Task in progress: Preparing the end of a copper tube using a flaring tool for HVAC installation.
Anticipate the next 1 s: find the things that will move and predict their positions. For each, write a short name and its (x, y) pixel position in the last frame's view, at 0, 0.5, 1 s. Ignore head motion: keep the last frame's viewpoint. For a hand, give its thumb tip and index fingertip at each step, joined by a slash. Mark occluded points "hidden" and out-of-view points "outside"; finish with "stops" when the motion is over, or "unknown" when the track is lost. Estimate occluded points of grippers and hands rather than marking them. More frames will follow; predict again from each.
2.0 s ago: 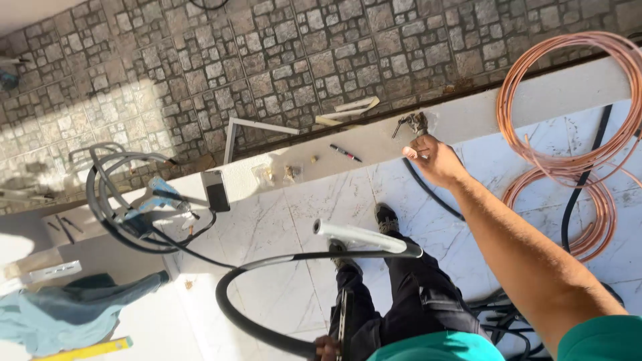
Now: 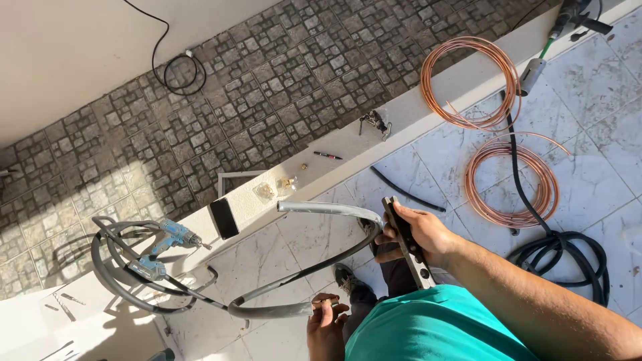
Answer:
black flaring clamp bar: (407, 244) (344, 155) (326, 143)
right hand: (390, 200)/(379, 221) (347, 163)/(349, 152) (331, 147)/(331, 136)

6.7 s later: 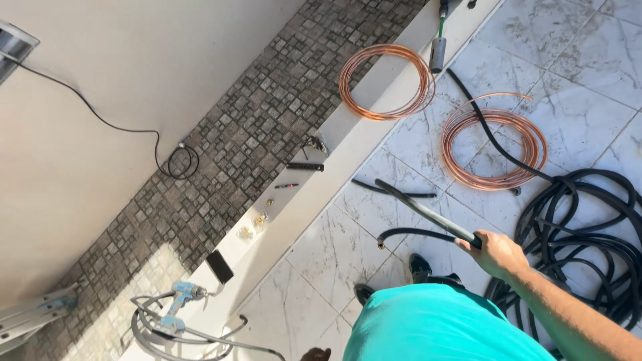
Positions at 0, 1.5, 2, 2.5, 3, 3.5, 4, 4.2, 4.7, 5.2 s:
foam-insulated copper tube: (446, 238) (457, 262) (447, 275) (491, 252) (505, 280) (503, 282) (417, 243) (457, 241) (450, 239) (412, 239)
right hand: (454, 239)/(473, 245) (440, 219)/(451, 209) (401, 227)/(415, 212) (392, 259)/(405, 242) (416, 249)/(422, 243) (411, 272)/(419, 260) (426, 260)/(427, 262) (410, 261)/(405, 256) (381, 277)/(391, 256) (405, 282)/(408, 259)

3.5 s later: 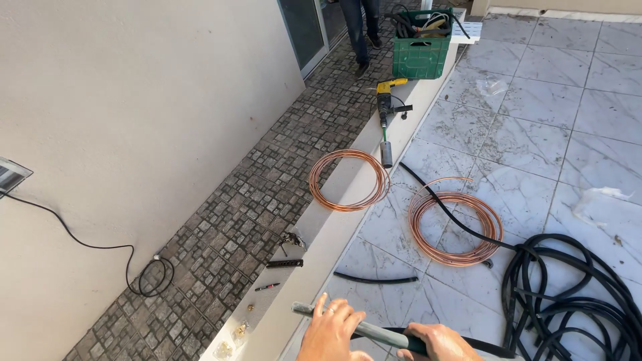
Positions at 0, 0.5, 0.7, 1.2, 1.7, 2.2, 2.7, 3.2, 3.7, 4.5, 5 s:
foam-insulated copper tube: (487, 347) (401, 321) (439, 313) (421, 306) (388, 312) (373, 335) (373, 348) (357, 336) (342, 357) (362, 338) (337, 322)
left hand: (372, 352)/(356, 313) (348, 338)/(329, 343) (347, 347)/(332, 349) (290, 345)/outside (308, 331)/(292, 354) (334, 318)/(330, 330) (318, 324)/(300, 352) (206, 340)/(228, 321) (248, 321)/(276, 325) (198, 310)/(233, 303) (242, 315)/(267, 320)
right hand: (399, 352)/(406, 339) (414, 338)/(417, 341) (399, 343)/(394, 338) (366, 358)/(372, 333) (392, 360)/(390, 335) (385, 353)/(376, 327) outside/(391, 338) (365, 356)/(372, 346) outside/(362, 360) outside outside

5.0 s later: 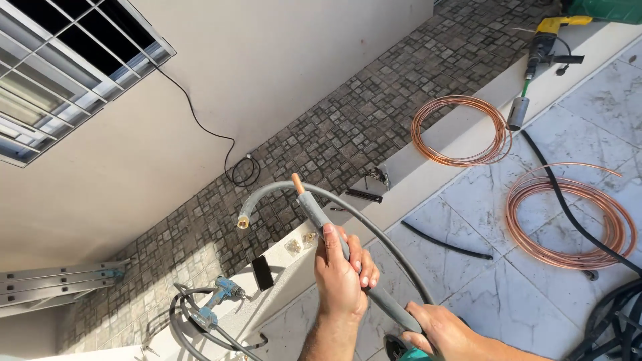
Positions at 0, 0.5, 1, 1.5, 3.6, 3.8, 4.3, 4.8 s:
foam-insulated copper tube: (406, 266) (368, 260) (410, 318) (439, 330) hidden (290, 300) (297, 280) (333, 290)
brass flare nut: (320, 223) (320, 223) (320, 223) (320, 223) (337, 244) (328, 233) (240, 267) (247, 293)
left hand: (323, 227)/(344, 240) (328, 308)/(332, 324) outside (359, 334)/(356, 323) unknown
right hand: (401, 330)/(412, 320) (392, 262)/(383, 228) outside (352, 344)/(362, 347) (357, 260)/(361, 255) (351, 245)/(354, 243) (289, 319)/(284, 304) (286, 344)/(292, 322)

